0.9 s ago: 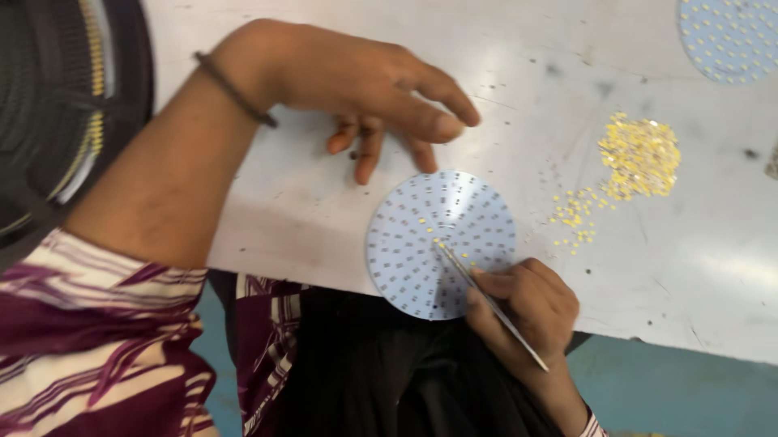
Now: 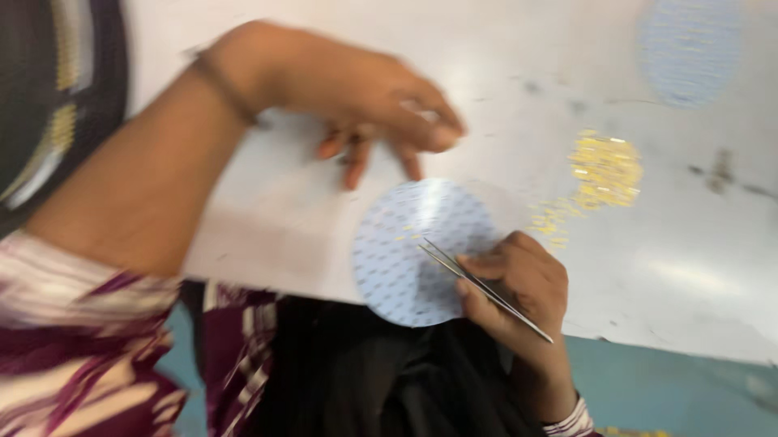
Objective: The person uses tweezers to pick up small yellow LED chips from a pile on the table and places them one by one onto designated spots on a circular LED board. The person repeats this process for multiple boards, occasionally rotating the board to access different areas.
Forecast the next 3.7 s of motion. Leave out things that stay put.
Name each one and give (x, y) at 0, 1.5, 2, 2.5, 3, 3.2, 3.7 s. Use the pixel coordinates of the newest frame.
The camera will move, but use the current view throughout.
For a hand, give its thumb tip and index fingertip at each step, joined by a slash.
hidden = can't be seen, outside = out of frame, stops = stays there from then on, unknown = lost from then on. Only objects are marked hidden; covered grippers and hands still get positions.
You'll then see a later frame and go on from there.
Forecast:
metal tweezers: (486, 290) (590, 307) (586, 305) (468, 280) (462, 277) (544, 288) (580, 276)
small yellow LED chip: hidden hidden (546, 244) (418, 219) (409, 217) stops
left hand: (445, 145)/(451, 126) (429, 140)/(449, 121) (443, 144)/(467, 123) (458, 150)/(457, 124) (449, 147)/(451, 124) (443, 146)/(459, 123) (455, 153)/(469, 131)
right hand: (464, 280)/(478, 267) (569, 282)/(580, 284) (567, 281)/(577, 280) (446, 262)/(458, 256) (443, 262)/(456, 251) (524, 260)/(533, 257) (561, 250)/(569, 246)

